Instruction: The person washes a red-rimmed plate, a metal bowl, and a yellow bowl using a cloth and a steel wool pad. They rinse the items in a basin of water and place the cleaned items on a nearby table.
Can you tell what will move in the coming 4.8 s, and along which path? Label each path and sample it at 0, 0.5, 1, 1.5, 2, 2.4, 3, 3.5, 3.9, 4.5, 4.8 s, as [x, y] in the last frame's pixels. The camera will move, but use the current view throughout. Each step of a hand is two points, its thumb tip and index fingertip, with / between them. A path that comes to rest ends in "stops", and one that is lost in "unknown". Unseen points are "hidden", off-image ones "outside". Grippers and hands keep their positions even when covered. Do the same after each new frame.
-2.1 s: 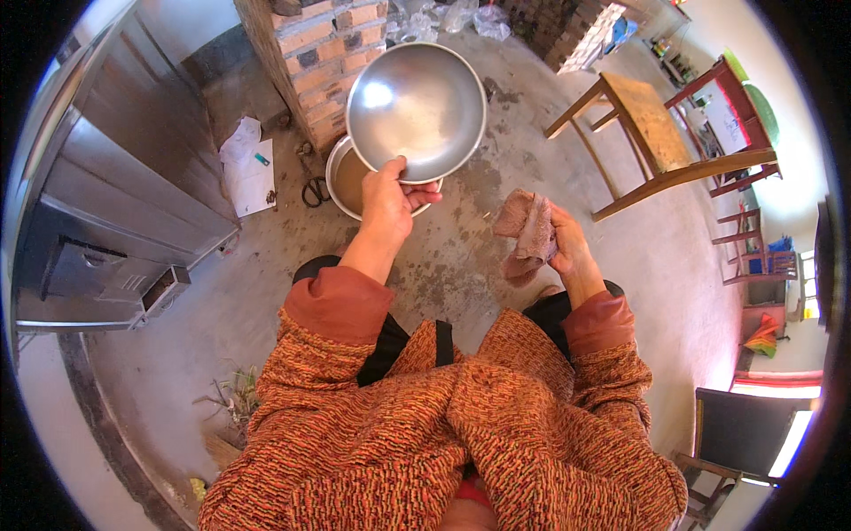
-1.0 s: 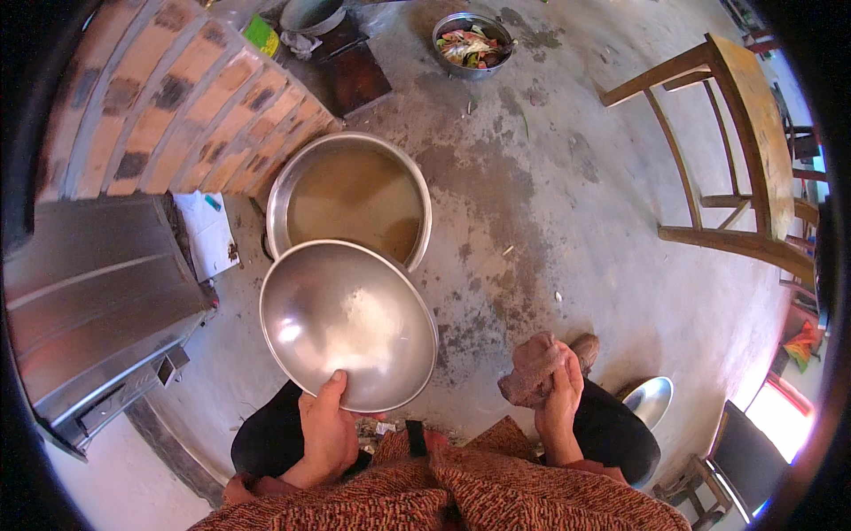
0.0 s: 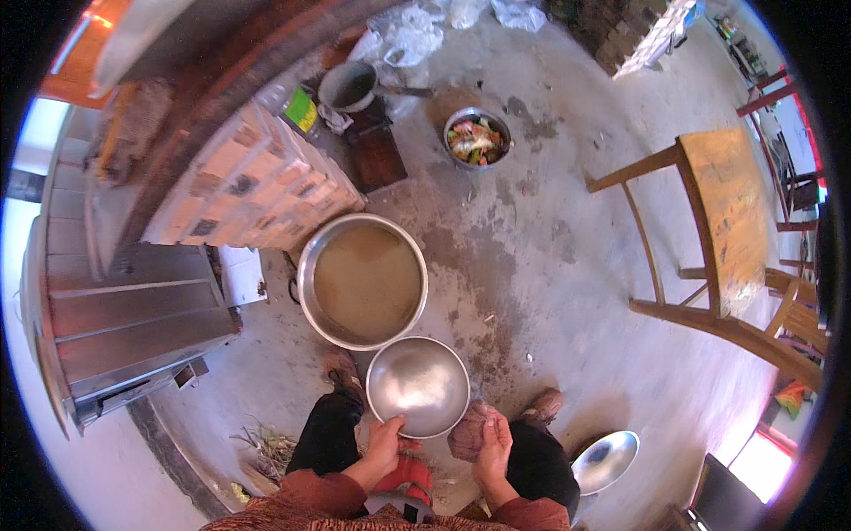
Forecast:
small steel bowl: [418, 386] [312, 466] [107, 447] hidden hidden hidden [47, 386] hidden hidden hidden hidden
pinkish-brown dishcloth: [469, 433] [490, 460] [371, 510] outside outside outside outside outside outside outside outside
red-rimmed plate: hidden [37, 380] [37, 380] [37, 380] [37, 380] [37, 380] [55, 377] hidden hidden outside outside
left hand: [401, 415]/[409, 414] [323, 456]/[334, 448] [133, 474]/[142, 460] [85, 441]/[92, 432] [84, 412]/[89, 405] [70, 411]/[84, 420] [97, 413]/[95, 402] [74, 391]/[73, 372] [67, 247]/[78, 220] [160, 85]/[174, 77] [177, 69]/[188, 66]
right hand: [490, 419]/[487, 411] [501, 444]/[494, 430] [395, 487]/[384, 484] outside outside outside outside outside outside outside outside

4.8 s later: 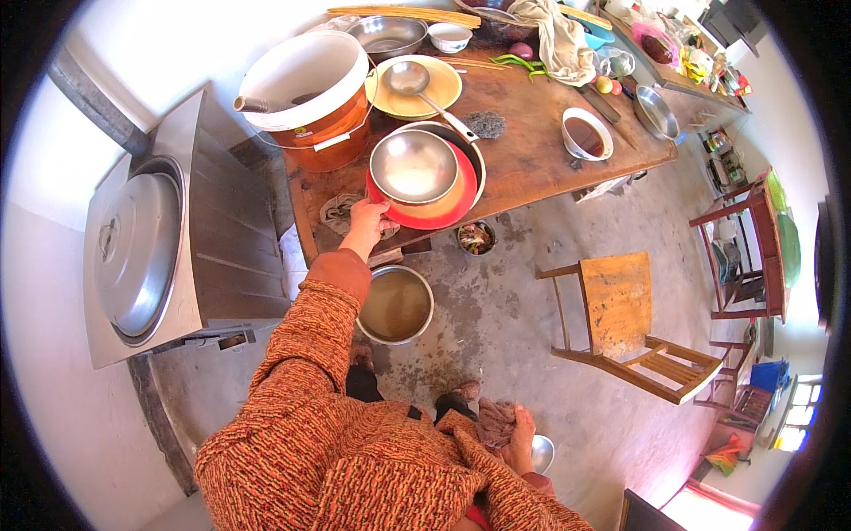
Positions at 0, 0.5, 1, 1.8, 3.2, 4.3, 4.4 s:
pinkish-brown dishcloth: [496, 423] [495, 429] [504, 422] [522, 172] [523, 179] [499, 208] [496, 210]
wide steel basin: [445, 151] [445, 151] [445, 151] [445, 151] [445, 151] [420, 166] [422, 167]
left hand: [387, 199]/[388, 196] [380, 200]/[383, 205] [388, 223]/[379, 208] [385, 227]/[372, 210] [385, 235]/[375, 218] [402, 219]/[396, 216] [411, 219]/[405, 216]
right hand: [520, 405]/[510, 409] [520, 413]/[510, 415] [530, 406]/[520, 405] [519, 195]/[523, 178] [523, 202]/[523, 193] [483, 181]/[471, 177] [476, 183]/[466, 180]

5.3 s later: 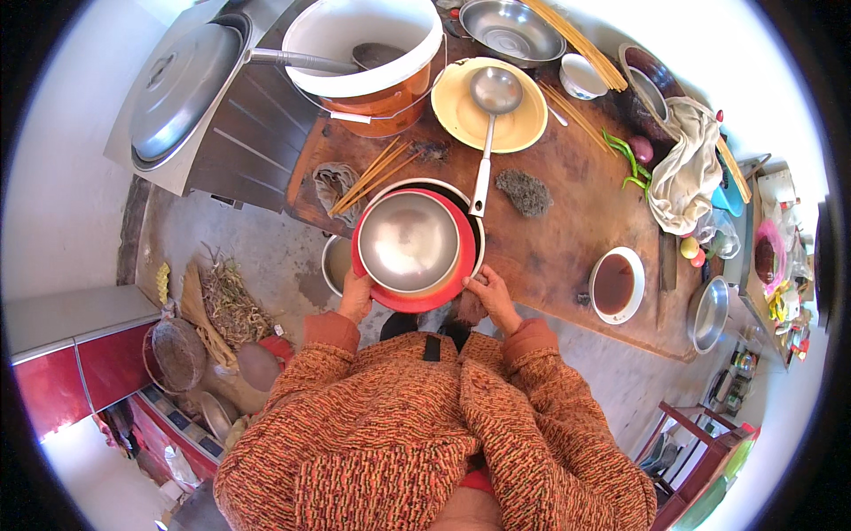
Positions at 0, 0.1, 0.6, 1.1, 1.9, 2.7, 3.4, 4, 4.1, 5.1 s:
small steel bowl: [408, 242] [416, 253] [504, 277] [578, 196] [589, 140] [595, 129] stops
pinkish-brown dishcloth: [471, 307] [476, 317] [517, 351] [540, 291] [548, 256] [521, 328] [510, 330] [508, 274] [509, 275] [523, 347]
red-rimmed plate: [415, 254] [420, 265] [496, 287] [568, 212] [586, 161] [588, 151] stops
wide steel basin: [428, 230] [435, 240] [511, 268] [579, 194] [599, 149] [603, 141] stops
steel ladle: [489, 134] [489, 134] [489, 134] [489, 134] [489, 134] [489, 134] [503, 161] [531, 242] [528, 245] [550, 296]
left hand: [379, 265]/[378, 252] [384, 275]/[382, 262] [459, 287]/[458, 270] [533, 215]/[528, 198] [559, 169]/[548, 152] [486, 180]/[475, 161] [500, 223]/[498, 220] [516, 304]/[511, 301] [516, 302]/[510, 305] [464, 158]/[463, 148]
right hand: [467, 277]/[468, 272] [470, 290]/[472, 284] [529, 324]/[529, 319] [571, 264]/[572, 255] [570, 236]/[584, 219] [537, 315]/[535, 301] [532, 309]/[526, 297] [515, 279]/[516, 277] [518, 280]/[519, 279] [539, 347]/[543, 343]

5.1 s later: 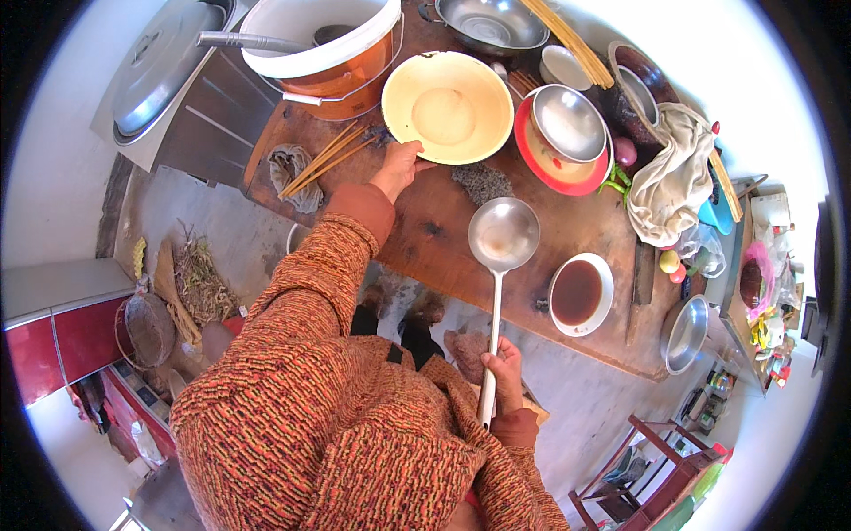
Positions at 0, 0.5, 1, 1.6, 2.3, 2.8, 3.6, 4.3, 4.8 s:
pinkish-brown dishcloth: [467, 352] [460, 345] [436, 338] [406, 337] [362, 334] [339, 332] [361, 279] [369, 270] [363, 282]
steel ladle: [497, 300] [489, 293] [460, 279] [395, 268] [317, 287] [314, 294] [351, 261] [358, 251] [352, 257]
yellow enamel bowl: [447, 108] [425, 146] [390, 193] [335, 243] [262, 282] [257, 326] [297, 311] [297, 275] [312, 259]
left hand: [423, 147]/[425, 137] [393, 189]/[399, 176] [359, 238]/[366, 223] [324, 292]/[327, 274] [275, 329]/[277, 314] [275, 359]/[274, 352] [313, 341]/[314, 337] [308, 305]/[299, 301] [318, 281]/[307, 278]
right hand: [483, 354]/[489, 350] [475, 349]/[482, 347] [453, 341]/[462, 343] [420, 337]/[429, 333] [368, 343]/[365, 332] [342, 325]/[346, 320] [361, 272]/[364, 271] [371, 269]/[371, 267] [363, 278]/[365, 275]

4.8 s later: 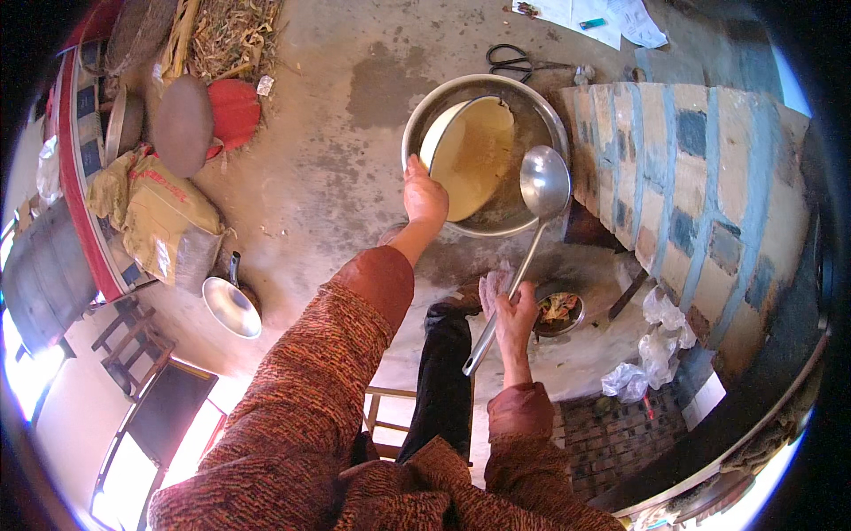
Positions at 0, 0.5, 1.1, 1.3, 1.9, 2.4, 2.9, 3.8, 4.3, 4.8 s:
pinkish-brown dishcloth: [495, 291] [488, 317] [497, 321] [494, 325] [487, 333] [479, 348] [486, 350] [491, 403] outside [625, 515]
steel ladle: [528, 252] [541, 288] [536, 291] [536, 292] [532, 297] [528, 318] [532, 325] [538, 399] outside hidden
yellow enamel bowl: [467, 158] [474, 166] [448, 144] [463, 141] [473, 157] [495, 148] [472, 151] [452, 147] [347, 186] [236, 237]
left hand: [426, 180]/[414, 154] [428, 198]/[430, 190] [407, 181]/[406, 165] [413, 177]/[410, 149] [430, 182]/[425, 165] [459, 175]/[456, 175] [424, 176]/[423, 158] [381, 225]/[368, 142] [292, 242]/[308, 211] [201, 312]/[211, 268]
right hand: [502, 287]/[507, 286] [500, 340]/[508, 342] [503, 337]/[510, 339] [501, 341]/[508, 342] [493, 347]/[502, 349] [487, 369]/[497, 373] [491, 370]/[499, 375] [483, 409]/[502, 398] outside [688, 507]/[688, 510]

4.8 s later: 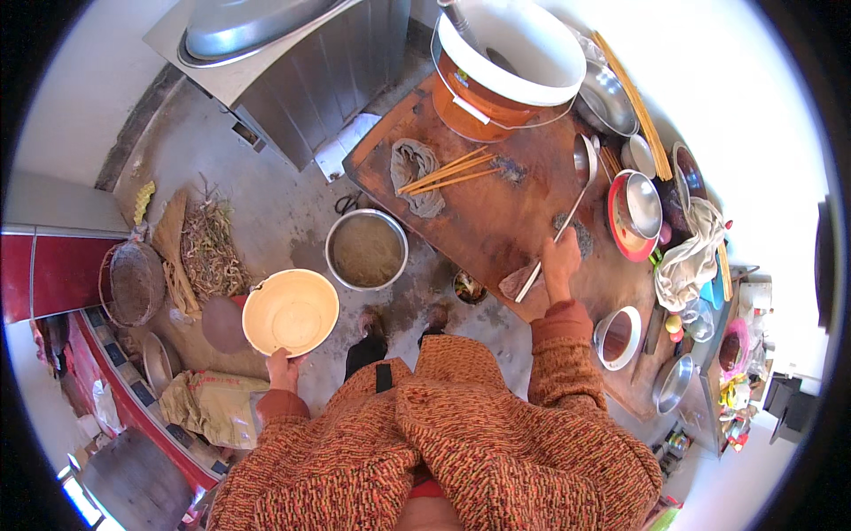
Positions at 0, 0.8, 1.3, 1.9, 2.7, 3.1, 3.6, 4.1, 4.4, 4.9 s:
pinkish-brown dishcloth: [520, 281] [490, 266] [465, 254] [309, 211] [286, 259] [338, 152] [344, 285] [271, 225] [345, 207] [364, 189]
steel ladle: [568, 216] [536, 169] [532, 202] stops
yellow enamel bowl: [290, 313] [275, 357] [288, 289] [331, 241] [337, 221] [322, 238] [325, 252] [331, 273] [350, 304] [276, 253]
left hand: [287, 349]/[284, 338] [287, 397]/[288, 389] [292, 348]/[283, 330] [320, 322]/[303, 291] [312, 319]/[284, 279] [288, 322]/[262, 277] [300, 313]/[275, 273] [279, 305]/[265, 296] [283, 305]/[277, 293] [216, 311]/[211, 318]
right hand: [553, 239]/[561, 240] [524, 177]/[541, 174] [486, 235]/[482, 217] [307, 221]/[315, 173] [279, 293]/[262, 279] [323, 195]/[294, 187] [341, 310]/[335, 290] [296, 281]/[261, 243] [282, 269]/[266, 267] [341, 203]/[344, 131]

